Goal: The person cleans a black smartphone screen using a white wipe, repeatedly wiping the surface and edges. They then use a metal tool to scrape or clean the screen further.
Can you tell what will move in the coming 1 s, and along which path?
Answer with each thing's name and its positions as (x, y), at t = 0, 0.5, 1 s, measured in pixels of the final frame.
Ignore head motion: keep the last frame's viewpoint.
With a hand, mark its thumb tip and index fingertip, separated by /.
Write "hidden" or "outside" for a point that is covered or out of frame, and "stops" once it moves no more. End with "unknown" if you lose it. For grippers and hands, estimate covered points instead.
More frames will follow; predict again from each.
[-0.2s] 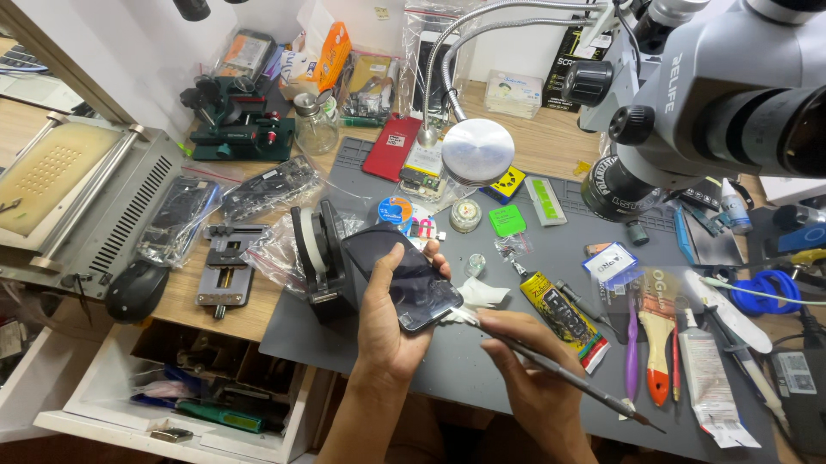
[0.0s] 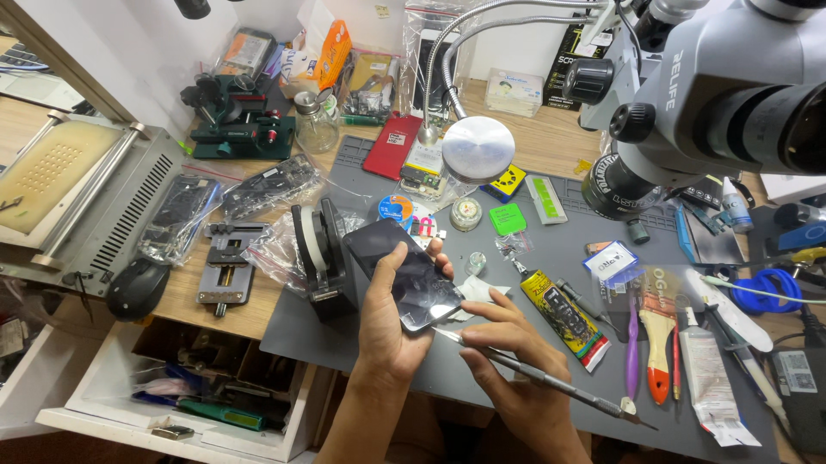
metal scraping tool: (536, 374) (540, 374) (554, 366)
right hand: (466, 350)/(466, 341) (467, 345)/(468, 340) (478, 337)/(481, 334)

